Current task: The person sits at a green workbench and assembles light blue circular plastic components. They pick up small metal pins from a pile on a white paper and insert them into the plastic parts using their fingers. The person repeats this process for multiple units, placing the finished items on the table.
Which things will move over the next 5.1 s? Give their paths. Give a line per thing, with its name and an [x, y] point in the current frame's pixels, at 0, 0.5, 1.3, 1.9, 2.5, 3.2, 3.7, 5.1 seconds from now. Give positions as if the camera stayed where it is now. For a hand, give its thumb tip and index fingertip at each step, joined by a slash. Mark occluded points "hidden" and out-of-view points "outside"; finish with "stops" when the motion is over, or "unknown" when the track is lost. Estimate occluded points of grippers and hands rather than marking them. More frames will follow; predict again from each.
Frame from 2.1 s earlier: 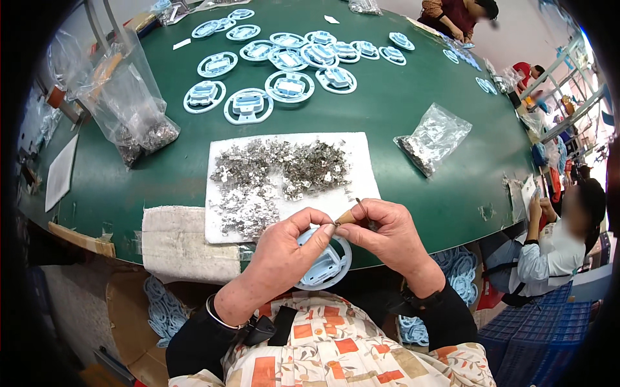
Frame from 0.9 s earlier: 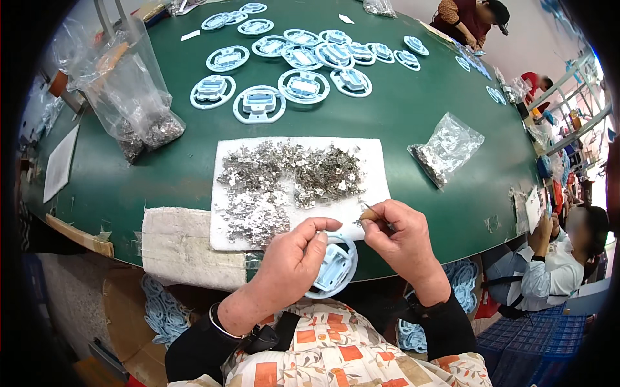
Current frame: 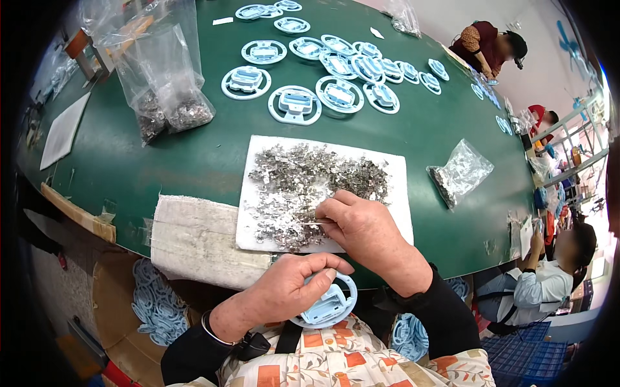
light blue plastic wheel: [322, 299] [331, 289] [344, 270] stops
thin metal pick tool: [318, 223] [343, 235] [386, 254] hidden hidden hidden hidden [401, 227]
small metal contact: hidden [345, 242] [366, 254] hidden hidden hidden hidden hidden
left hand: [333, 274]/[345, 270] [336, 243]/[344, 247] [337, 237]/[347, 233] [338, 239]/[347, 236] [338, 237]/[347, 234] [338, 239]/[346, 233] [334, 238]/[344, 230] [355, 255]/[379, 240]
right hand: [325, 226]/[323, 215] [356, 251]/[358, 243] [370, 262]/[372, 258] [378, 265]/[374, 245] [377, 275]/[366, 254] [381, 277]/[372, 258] [392, 273]/[386, 257] [376, 254]/[379, 255]

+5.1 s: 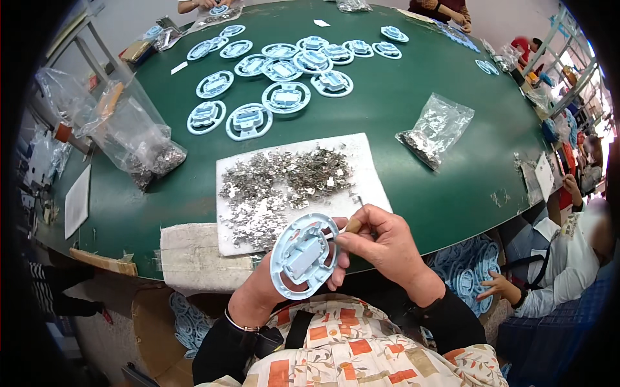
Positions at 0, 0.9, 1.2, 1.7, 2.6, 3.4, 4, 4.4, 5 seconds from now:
light blue plastic wheel: [305, 255] [178, 321] hidden hidden hidden hidden hidden hidden hidden
light blue plastic wheel: [206, 116] [206, 116] [206, 116] [215, 116] [358, 250] [318, 285] [332, 264] [333, 263] [329, 260]
thin metal pick tool: [362, 205] [420, 196] [407, 201] [405, 207] [399, 221] [328, 202] [366, 208] stops
small metal contact: hidden hidden hidden hidden hidden hidden [343, 222] [346, 223] [357, 229]
left hand: [307, 242]/[342, 223] [154, 340]/[152, 334] [121, 267]/[116, 257] [221, 114]/[206, 110] [350, 274]/[353, 225] [314, 262]/[322, 258] [336, 229]/[334, 224] [338, 228]/[336, 224] [333, 231]/[337, 226]
right hand: [340, 237]/[346, 238] [404, 200]/[396, 210] [398, 205]/[393, 218] [398, 212]/[392, 223] [381, 239]/[370, 234] [336, 207]/[332, 197] [347, 226]/[346, 225] [350, 227]/[348, 225] [362, 225]/[364, 228]

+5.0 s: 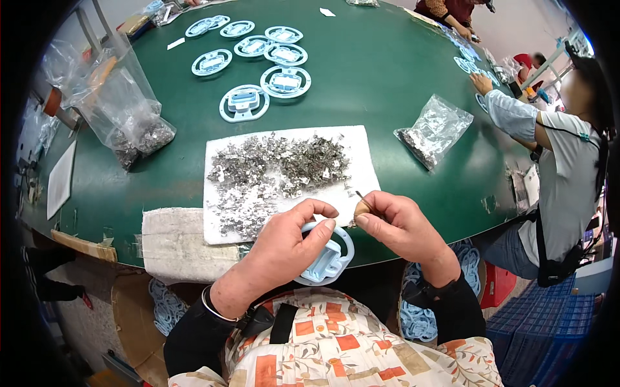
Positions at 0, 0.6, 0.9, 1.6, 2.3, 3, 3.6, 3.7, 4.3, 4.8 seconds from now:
light blue plastic wheel: [322, 254] [314, 226] [264, 232] [261, 273] [271, 271] [284, 257] [300, 259] [302, 255] [307, 254] [310, 254]
thin metal pick tool: [365, 201] [381, 213] [351, 195] [301, 204] [272, 172] [325, 209] [340, 194] [355, 211] [327, 245] [338, 229]
small metal contact: [353, 223] [363, 225] [345, 204] hidden hidden hidden hidden hidden hidden hidden
small metal contact: hidden hidden hidden hidden hidden [292, 214] [323, 221] [328, 226] [316, 236] hidden
left hand: [328, 224]/[331, 219] [300, 199]/[310, 189] [252, 223]/[253, 191] [256, 264]/[261, 237] [264, 265]/[273, 239] [282, 219]/[290, 218] [307, 229]/[312, 229] [299, 223]/[312, 219] [306, 231]/[313, 217] [307, 235]/[317, 218]
right hand: [359, 220]/[360, 223] [369, 225]/[369, 226] [352, 204]/[358, 201] [302, 216]/[299, 204] [280, 181]/[286, 174] [304, 220]/[307, 210] [332, 218]/[335, 219] [335, 228]/[336, 224] [331, 244]/[328, 238] [329, 239]/[331, 232]

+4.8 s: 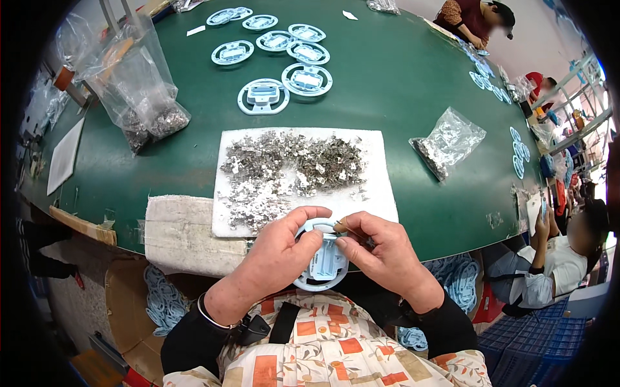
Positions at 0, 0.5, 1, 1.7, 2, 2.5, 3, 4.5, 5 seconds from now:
light blue plastic wheel: [320, 254] [321, 251] [325, 232] [328, 237] [327, 239] [329, 240] [331, 240] [337, 250] [340, 250]
thin metal pick tool: [351, 231] [359, 216] [355, 224] [350, 235] [348, 240] [347, 241] [348, 241] hidden [375, 230]
left hand: [319, 235]/[330, 218] [317, 235]/[326, 210] [322, 235]/[318, 200] [327, 234]/[324, 202] [328, 235]/[325, 204] [329, 238]/[327, 208] [333, 240]/[328, 206] [323, 229]/[330, 218] [324, 229]/[334, 218]
right hand: [341, 241]/[343, 233] [366, 229]/[358, 221] [349, 247]/[352, 214] [351, 250]/[353, 220] [352, 250]/[351, 223] [353, 253]/[351, 229] [354, 253]/[351, 231] [366, 254]/[349, 238] [367, 246]/[369, 221]

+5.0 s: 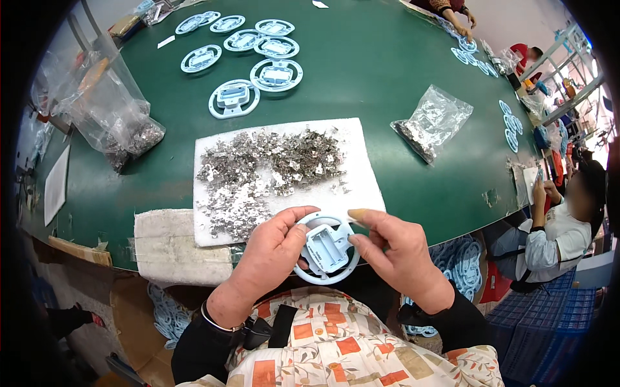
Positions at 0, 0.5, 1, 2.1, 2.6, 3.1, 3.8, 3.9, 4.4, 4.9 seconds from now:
light blue plastic wheel: [325, 248] [343, 263] [284, 243] [329, 265] [326, 272] [330, 264] [324, 243] [324, 243] [327, 242] [335, 253]
thin metal pick tool: [358, 223] [354, 221] [329, 240] [381, 242] [369, 207] [369, 200] [341, 229] [338, 230] [357, 213] [369, 211]
left hand: [306, 227]/[316, 215] [320, 252]/[334, 215] [278, 217]/[315, 204] [323, 243]/[330, 237] [326, 222]/[338, 221] [333, 216]/[334, 217] [317, 213]/[324, 207] [318, 214]/[326, 208] [317, 209]/[329, 205] [324, 241]/[336, 208]
right hand: [351, 241]/[350, 215] [354, 229]/[343, 223] [333, 251]/[319, 226] [361, 247]/[356, 235] [349, 217]/[348, 210] [351, 217]/[349, 213] [352, 237]/[357, 231] [350, 237]/[355, 230] [353, 223]/[359, 210] [351, 224]/[347, 230]

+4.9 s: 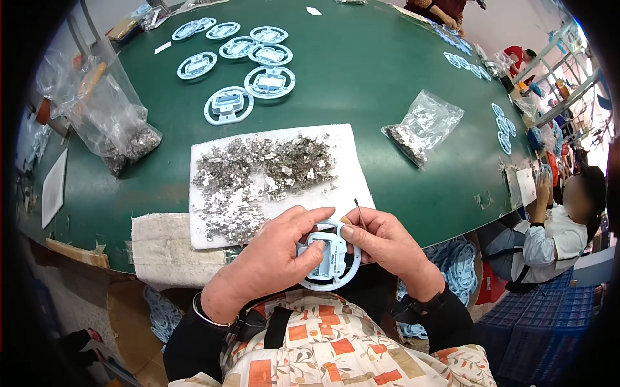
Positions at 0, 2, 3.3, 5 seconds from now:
light blue plastic wheel: [327, 255] [280, 293] [303, 248] [304, 248]
thin metal pick tool: [360, 214] [278, 215] [321, 226] hidden
left hand: [316, 244]/[328, 211] [276, 258]/[290, 259] [295, 213]/[300, 210] [295, 213]/[298, 211]
right hand: [343, 227]/[339, 233] [289, 219]/[291, 215] [320, 237]/[323, 231] [343, 250]/[326, 232]

